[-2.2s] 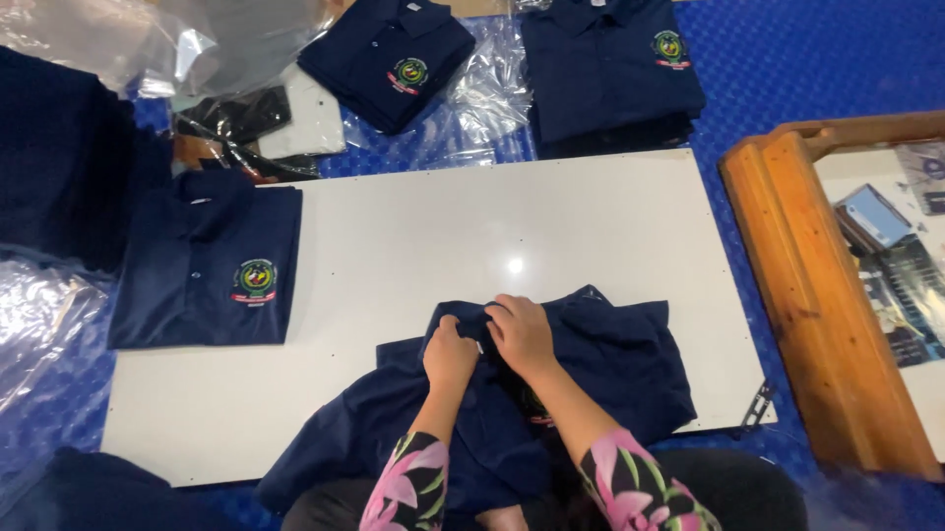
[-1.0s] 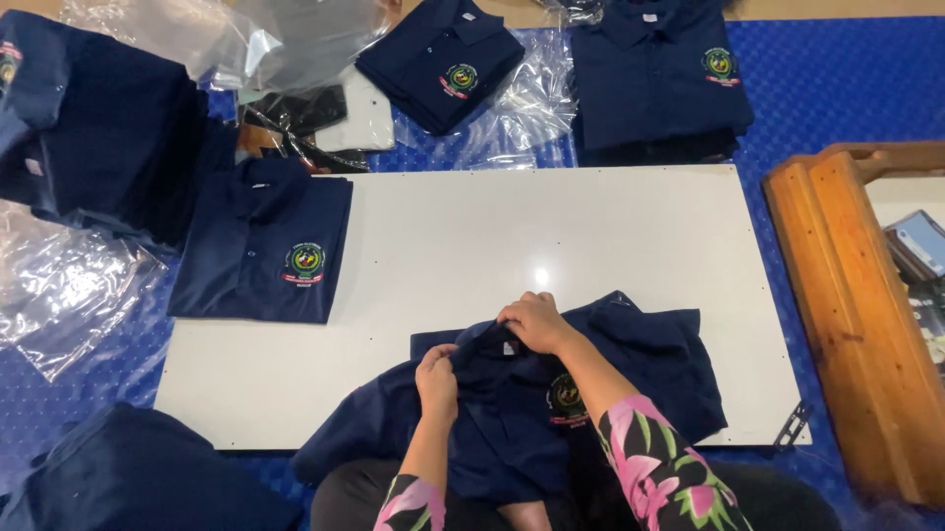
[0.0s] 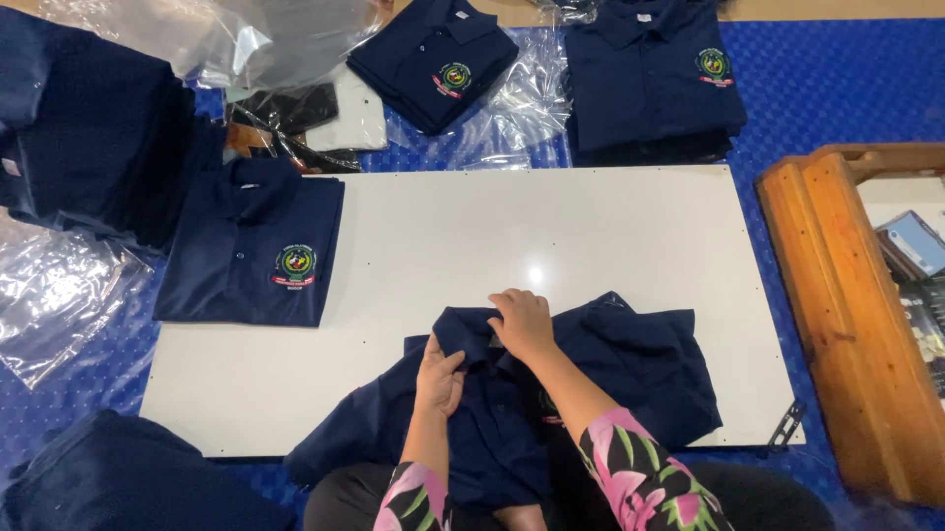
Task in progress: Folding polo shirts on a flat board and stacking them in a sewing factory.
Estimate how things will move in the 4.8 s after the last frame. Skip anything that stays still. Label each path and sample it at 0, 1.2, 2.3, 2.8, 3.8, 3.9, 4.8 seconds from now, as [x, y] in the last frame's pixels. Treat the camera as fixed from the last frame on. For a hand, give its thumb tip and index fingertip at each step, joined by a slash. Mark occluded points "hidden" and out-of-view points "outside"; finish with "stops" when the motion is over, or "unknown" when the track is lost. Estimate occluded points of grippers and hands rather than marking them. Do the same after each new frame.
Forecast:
navy polo shirt with white back lettering: [509, 409] [508, 403] [511, 403] [531, 385] [595, 289] [601, 290] [544, 339]
left hand: [467, 357]/[443, 322] [541, 418]/[542, 386] [468, 387]/[450, 367] [542, 436]/[528, 382] [535, 342]/[527, 324] [527, 347]/[522, 331] [406, 357]/[378, 345]
right hand: [492, 319]/[491, 301] [493, 334]/[511, 330] [568, 310]/[574, 291] [639, 310]/[647, 304] [689, 293]/[696, 301] [693, 280]/[699, 278] [497, 360]/[489, 349]

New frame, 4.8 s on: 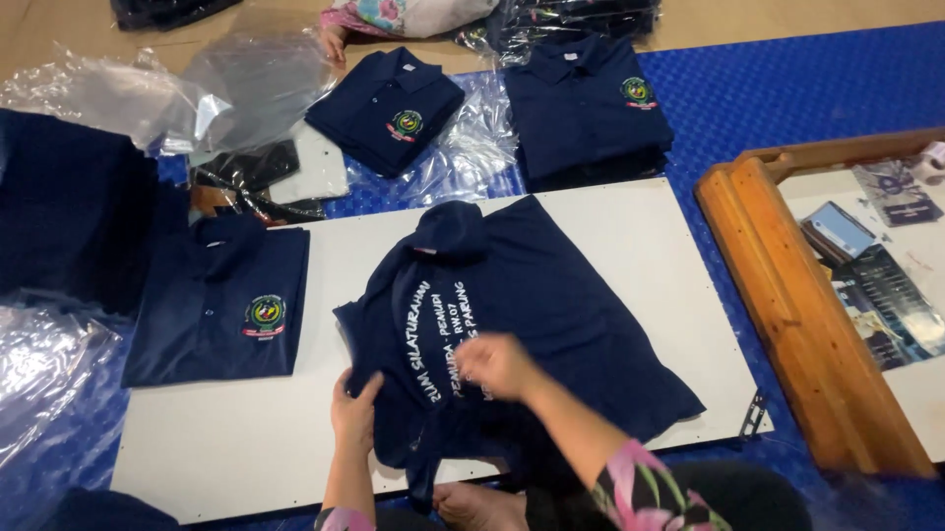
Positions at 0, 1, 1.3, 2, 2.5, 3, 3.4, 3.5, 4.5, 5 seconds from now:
navy polo shirt with white back lettering: [509, 347] [471, 321] [482, 305] [484, 299] [482, 301] [472, 282] [485, 300] [480, 299] [513, 298] [514, 308]
left hand: [379, 378]/[352, 371] [357, 293]/[332, 286] [342, 262]/[326, 257] [322, 231]/[309, 227] [369, 245]/[374, 237] [348, 212]/[295, 187] [306, 374]/[290, 369] [300, 390]/[288, 390] [335, 412]/[331, 420] [350, 414]/[333, 414]
right hand: [465, 369]/[457, 360] [555, 249]/[558, 223] [592, 236]/[601, 217] [589, 241]/[599, 221] [564, 201]/[556, 188] [559, 190]/[580, 159] [617, 338]/[630, 302] [625, 357]/[637, 322] [712, 358]/[728, 346] [636, 390]/[649, 340]

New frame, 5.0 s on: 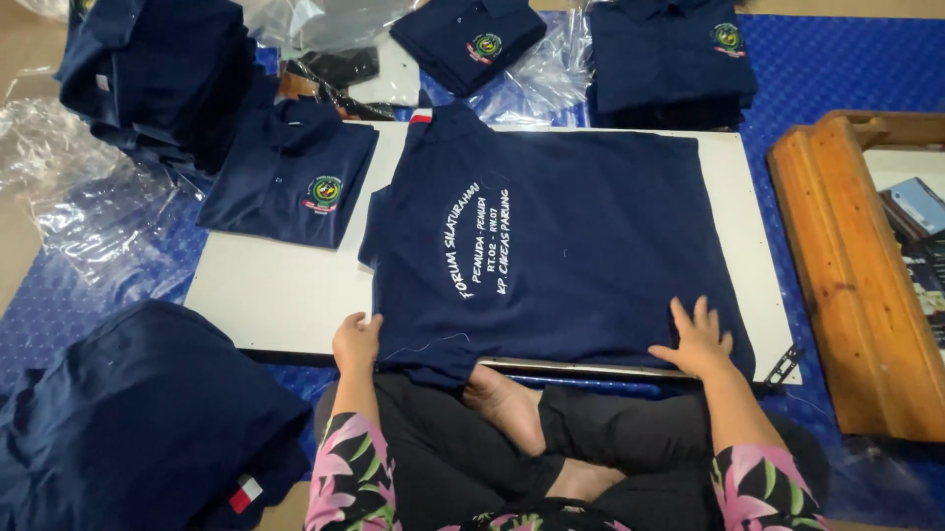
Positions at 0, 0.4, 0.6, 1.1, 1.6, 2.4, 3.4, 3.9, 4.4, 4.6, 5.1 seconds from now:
navy polo shirt with white back lettering: [546, 248] [542, 246] [541, 243] [547, 246] [541, 250] [550, 250] [559, 265] [554, 266] [556, 259] [552, 252] [555, 217]
left hand: [379, 319]/[364, 319] [412, 329]/[398, 328] [387, 332]/[384, 333] [171, 427]/[171, 423] [353, 336]/[331, 321] [452, 379]/[447, 354] [418, 389]/[398, 359] [373, 358]/[403, 335] [379, 367]/[413, 357] [369, 356]/[401, 350] [367, 228]/[379, 248]
right hand: [655, 346]/[676, 302] [650, 355]/[673, 299] [649, 351]/[672, 298] [655, 349]/[676, 306] [661, 367]/[677, 313] [727, 361]/[751, 360] [712, 390]/[721, 371] [733, 368]/[723, 362] [748, 378]/[744, 366] [758, 362]/[753, 358] [755, 284]/[758, 287]

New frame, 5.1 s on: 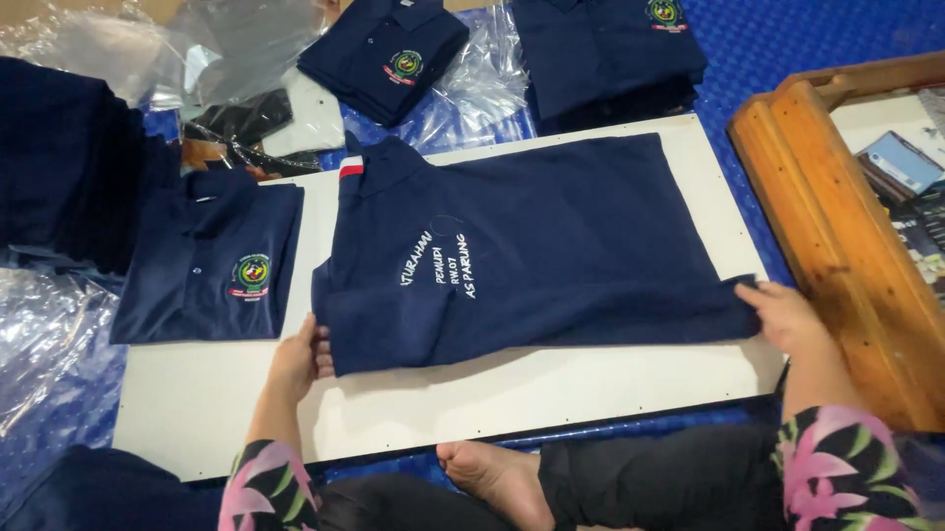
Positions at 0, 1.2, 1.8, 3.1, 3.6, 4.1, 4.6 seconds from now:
navy polo shirt with white back lettering: [514, 258] [501, 304] [496, 308] [514, 300] [512, 293] [502, 296] [514, 296]
left hand: [305, 314]/[323, 335] [299, 423]/[295, 417] [317, 432]/[312, 428] [353, 420]/[338, 384] [322, 383]/[330, 365] [308, 394]/[295, 386] [337, 414]/[325, 417]
right hand: [743, 290]/[746, 289] [722, 284]/[734, 282] [662, 321]/[676, 284] [445, 398]/[441, 389] [437, 363]/[443, 340] [428, 392]/[437, 366] [535, 347]/[537, 341]

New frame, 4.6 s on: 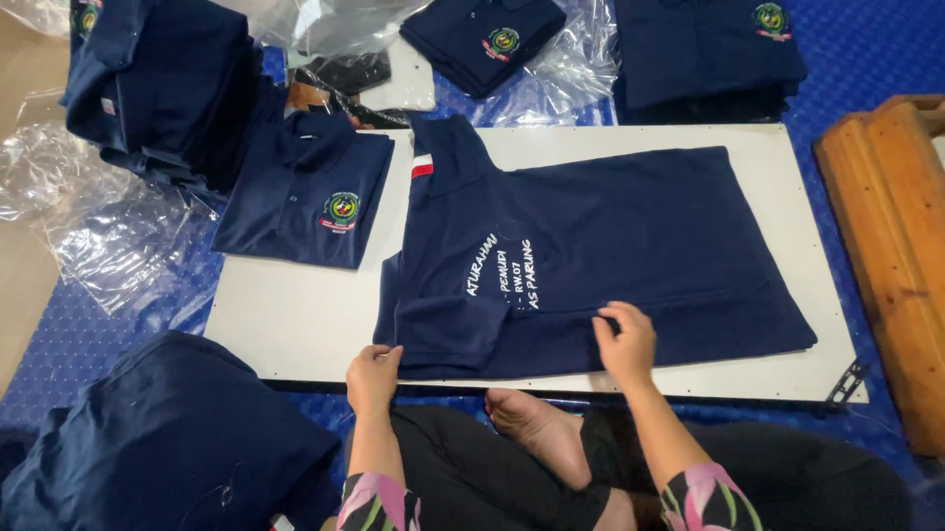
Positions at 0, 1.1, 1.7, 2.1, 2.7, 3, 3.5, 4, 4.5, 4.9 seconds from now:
navy polo shirt with white back lettering: [583, 268] [569, 271] [571, 265] [556, 258] [549, 269] [546, 271] [546, 282] [549, 290] [567, 267] [572, 275]
left hand: [400, 351]/[387, 353] [396, 256]/[374, 272] [387, 230]/[375, 247] [435, 217]/[424, 210] [390, 204]/[364, 190] [395, 203]/[393, 195] [367, 263]/[378, 266] [382, 246]/[374, 269] [408, 289]/[418, 287] [425, 256]/[421, 244]
right hand: [597, 319]/[600, 313] [669, 283]/[686, 263] [665, 279]/[683, 259] [646, 201]/[654, 184] [672, 158]/[665, 144] [676, 153]/[664, 151] [728, 210]/[720, 206] [727, 222]/[724, 219] [477, 262]/[472, 212] [470, 311]/[458, 301]

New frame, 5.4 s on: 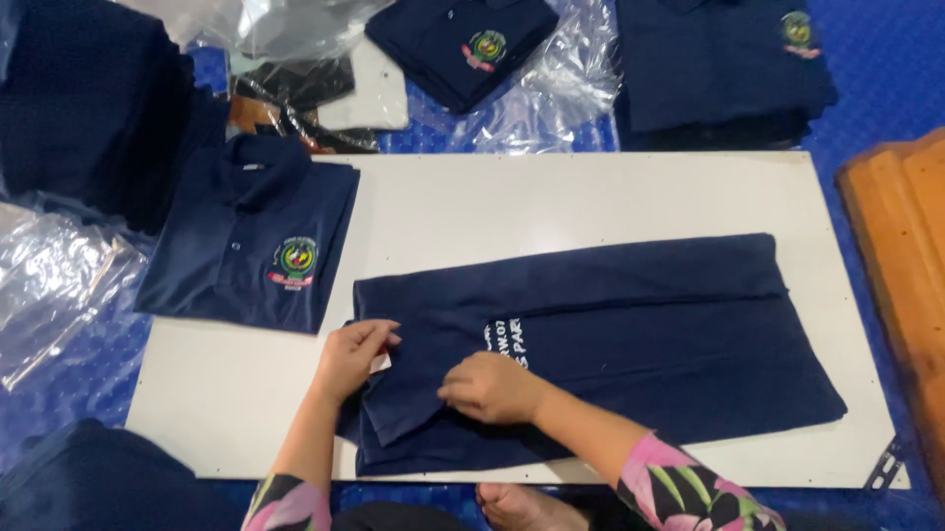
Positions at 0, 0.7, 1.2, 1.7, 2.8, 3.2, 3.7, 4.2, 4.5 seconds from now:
navy polo shirt with white back lettering: [583, 354] [578, 356] [574, 354] [573, 356] [577, 358] [558, 369] stops
left hand: [384, 329]/[398, 329] [332, 339]/[324, 347] [230, 369]/[250, 386] [372, 400]/[381, 373] [424, 323]/[390, 291] [395, 323]/[366, 292] [471, 320]/[476, 322] stops
right hand: [445, 404]/[449, 396] [452, 393]/[467, 393] [457, 398]/[458, 379] [461, 382]/[444, 377] [597, 263]/[604, 245] [691, 297]/[724, 278] stops

